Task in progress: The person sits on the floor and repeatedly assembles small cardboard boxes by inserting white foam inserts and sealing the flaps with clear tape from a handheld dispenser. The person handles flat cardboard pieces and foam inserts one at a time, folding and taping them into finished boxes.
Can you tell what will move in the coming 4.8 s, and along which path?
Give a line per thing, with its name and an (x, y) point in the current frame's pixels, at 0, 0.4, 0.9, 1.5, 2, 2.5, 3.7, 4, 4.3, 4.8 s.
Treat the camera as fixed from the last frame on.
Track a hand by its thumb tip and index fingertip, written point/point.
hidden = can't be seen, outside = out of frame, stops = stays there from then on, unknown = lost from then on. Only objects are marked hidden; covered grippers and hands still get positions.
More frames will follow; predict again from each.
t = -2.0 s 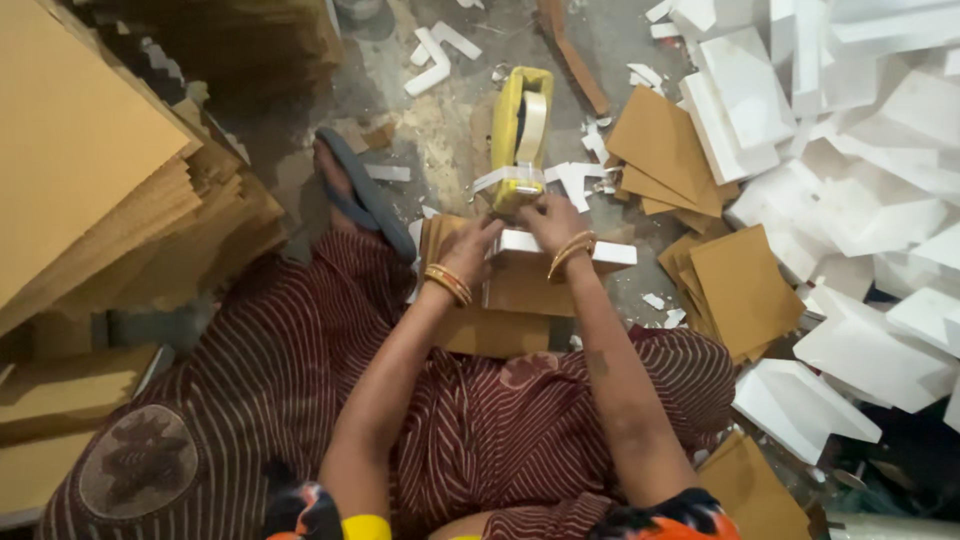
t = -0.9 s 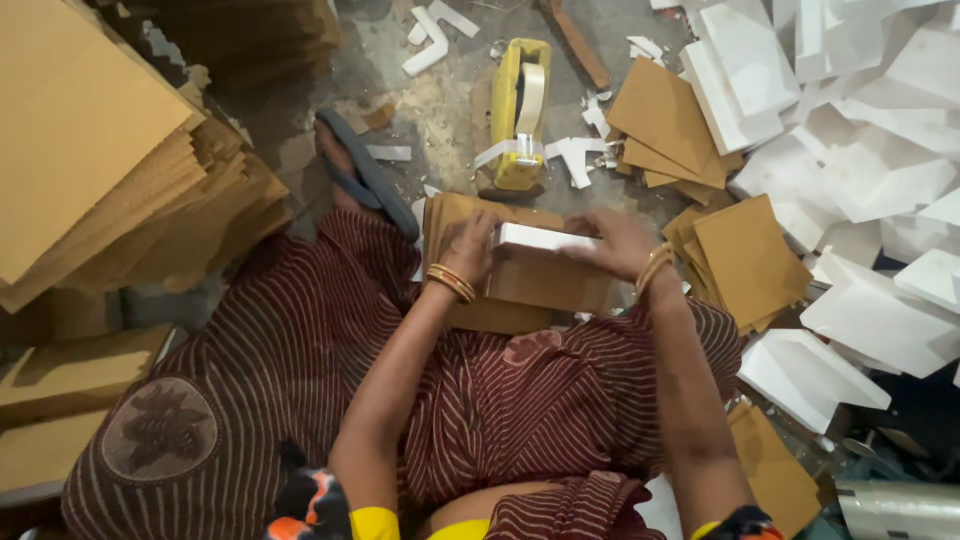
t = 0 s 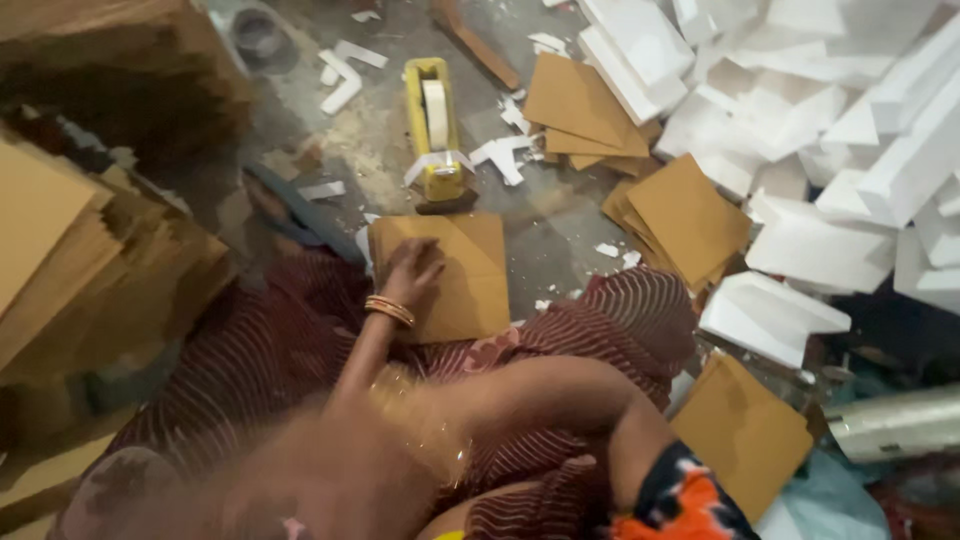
white L-shaped foam insert: hidden hidden hidden (480, 307) (452, 303) (446, 311) (447, 333) stops
large creased brown cardboard sheet: (446, 276) (446, 276) (446, 276) (446, 276) (425, 252) (426, 258) (425, 274) (421, 272) stops
left hand: (441, 264)/(434, 245) (438, 273)/(432, 243) (441, 278)/(425, 223) (411, 251)/(416, 226) (406, 247)/(407, 230) (417, 273)/(402, 264) (399, 286)/(385, 262) (391, 284)/(381, 264) (390, 281)/(380, 264) (390, 304)/(356, 257)
right hand: (310, 399)/(291, 364) (622, 184)/(639, 160) (861, 233)/(878, 243) (538, 290)/(532, 261) (523, 291)/(495, 257) (517, 296)/(486, 260) (513, 307)/(482, 281) (514, 307)/(482, 279) (513, 306)/(482, 278) (515, 315)/(485, 288)

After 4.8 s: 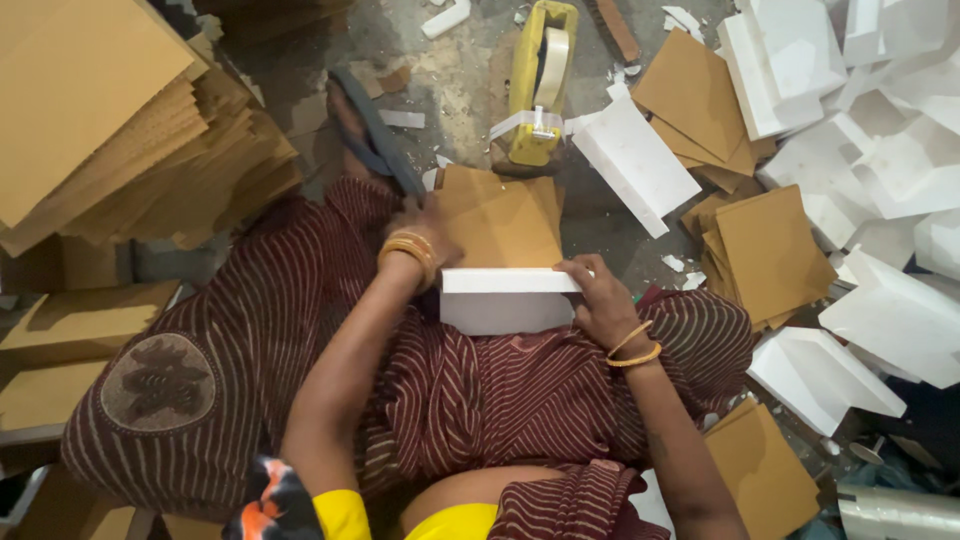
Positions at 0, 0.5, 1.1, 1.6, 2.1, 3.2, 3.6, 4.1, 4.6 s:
white L-shaped foam insert: (509, 299) (505, 273) (503, 272) (501, 283) (504, 307) (505, 308) (504, 295) (506, 300) (505, 313)
large creased brown cardboard sheet: (501, 231) (510, 209) (510, 210) (505, 219) (504, 226) (509, 236) (516, 230) (512, 233) (531, 252)
left hand: (455, 253)/(432, 196) (463, 188)/(458, 159) (468, 180)/(469, 167) (447, 201)/(436, 178) (462, 215)/(446, 170) (487, 188)/(476, 173) (502, 214)/(497, 172) (495, 200)/(478, 177) (524, 235)/(512, 210)
right hand: (584, 301)/(562, 266) (587, 286)/(569, 249) (574, 282)/(566, 243) (572, 291)/(557, 258) (584, 328)/(556, 293) (583, 324)/(559, 286) (579, 317)/(563, 277) (583, 320)/(563, 280) (583, 323)/(566, 285)

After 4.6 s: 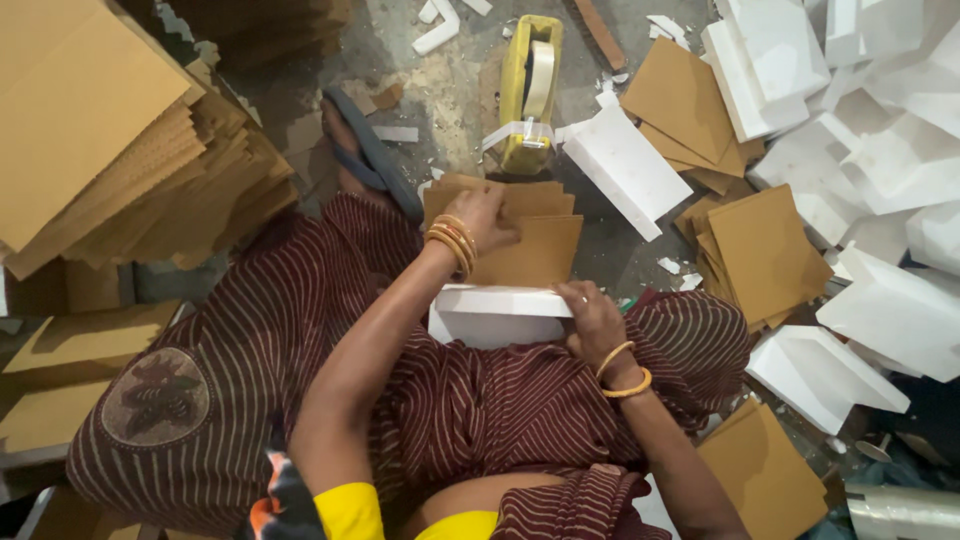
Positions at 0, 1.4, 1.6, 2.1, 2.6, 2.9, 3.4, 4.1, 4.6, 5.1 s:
white L-shaped foam insert: (499, 314) (502, 245) (504, 240) (509, 236) (506, 239) (510, 237) (510, 235) (517, 235) stops
white L-shaped foam insert: (624, 166) (624, 166) (624, 166) (624, 166) (624, 166) (629, 149) (682, 87) stops
large creased brown cardboard sheet: (518, 252) (502, 182) (500, 175) (495, 174) (498, 177) stops
small brown cardboard sheet: (768, 253) (768, 253) (768, 253) (768, 253) (768, 253) (768, 253) (768, 253) (776, 227) (772, 234) (772, 234)
right hand: (577, 321)/(559, 284) (541, 248)/(566, 208) (533, 246)/(579, 185) (542, 231)/(560, 201) (598, 217)/(595, 185) (605, 201)/(607, 174) (685, 179)/(723, 145) (736, 270)/(787, 234) (760, 266)/(811, 234) (767, 264)/(852, 238)

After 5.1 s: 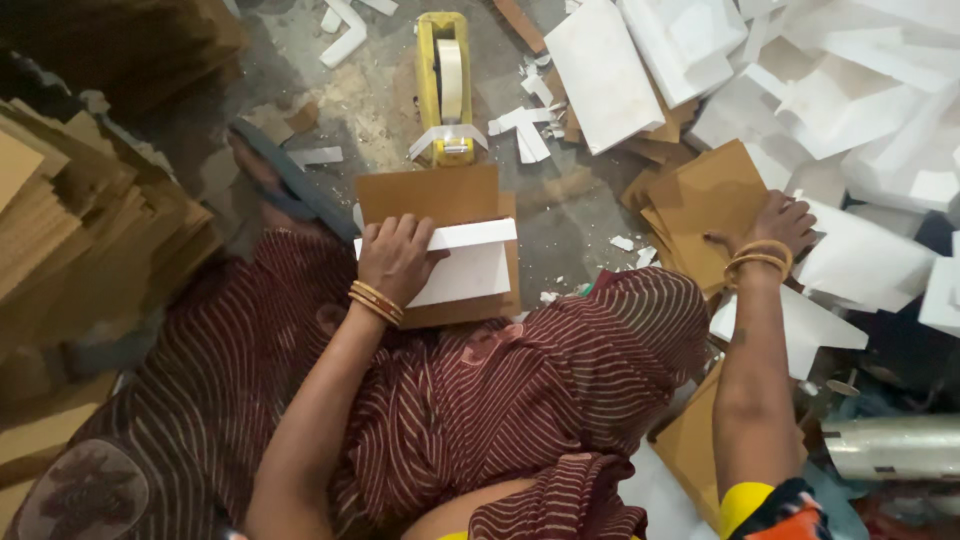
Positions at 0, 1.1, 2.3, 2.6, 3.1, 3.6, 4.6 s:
white L-shaped foam insert: (453, 253) (449, 256) (449, 238) (444, 238) (439, 236) (434, 221) (443, 247)
large creased brown cardboard sheet: (429, 197) (428, 199) (424, 197) (420, 199) (417, 197) (412, 182) hidden
small brown cardboard sheet: (711, 207) (709, 207) (420, 298) (423, 294) (428, 284) (429, 270) (426, 290)
left hand: (446, 255)/(428, 228) (443, 255)/(427, 230) (444, 251)/(435, 223) (443, 258)/(426, 229) (436, 255)/(419, 229) (415, 233)/(416, 215) (428, 251)/(426, 235)
right hand: (712, 236)/(787, 199) (693, 240)/(698, 217) (458, 317)/(441, 282) (435, 318)/(433, 289) (504, 257)/(526, 214) (489, 249)/(480, 209) (486, 226)/(482, 221)

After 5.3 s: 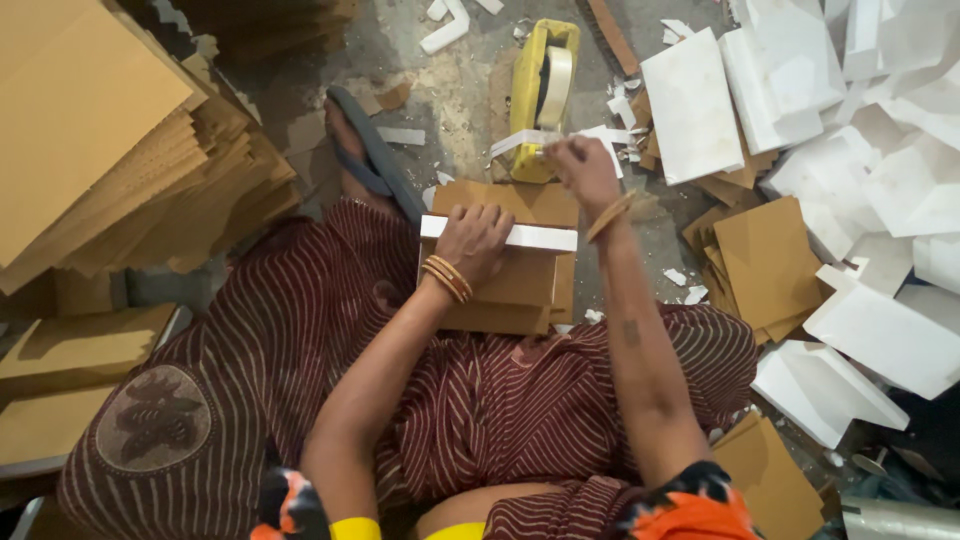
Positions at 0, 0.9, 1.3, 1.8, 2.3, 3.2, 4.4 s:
white L-shaped foam insert: (513, 235) (513, 209) (515, 209) (515, 213) (512, 210) (521, 242) (541, 232)
small brown cardboard sheet: (504, 278) (510, 260) (510, 260) (512, 263) (508, 262) (509, 285) (541, 272)
left hand: (501, 249)/(504, 222) (508, 239)/(504, 198) (509, 237)/(504, 198) (505, 236)/(504, 201) (509, 236)/(504, 205) (504, 250)/(512, 227) (491, 233)/(497, 216)
right hand: (556, 145)/(548, 150) (552, 232)/(554, 237) (558, 237)/(557, 244) (582, 223)/(575, 203) (551, 189)/(545, 190) (554, 265)/(558, 231) (553, 142)/(553, 152)

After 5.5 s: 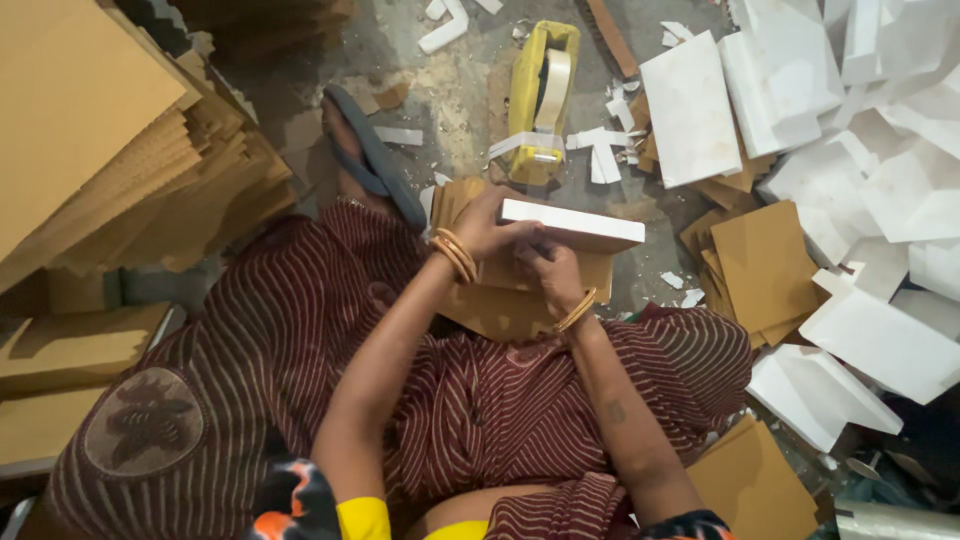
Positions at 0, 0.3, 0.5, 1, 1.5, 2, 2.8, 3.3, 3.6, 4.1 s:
white L-shaped foam insert: (571, 224) (574, 225) (563, 219) (566, 215) (565, 219) (564, 218) (564, 230) (561, 226) (553, 226) (562, 188)
small brown cardboard sheet: (578, 270) (582, 269) (542, 262) (550, 259) (546, 261) (548, 260) (545, 270) (542, 265) (542, 267) (565, 239)
left hand: (532, 228)/(521, 203) (516, 232)/(514, 203) (502, 230)/(512, 199) (496, 228)/(506, 188) (498, 228)/(501, 198) (496, 224)/(506, 194) (501, 243)/(500, 214) (506, 241)/(501, 215) (507, 241)/(502, 211) (535, 229)/(513, 178)
right hand: (521, 247)/(517, 242) (518, 254)/(516, 250) (555, 221)/(556, 215) (538, 175)/(537, 187) (530, 171)/(534, 184) (535, 163)/(537, 180) (526, 207)/(532, 206) (533, 211)/(549, 206) (545, 200)/(556, 186) (609, 232)/(615, 208)

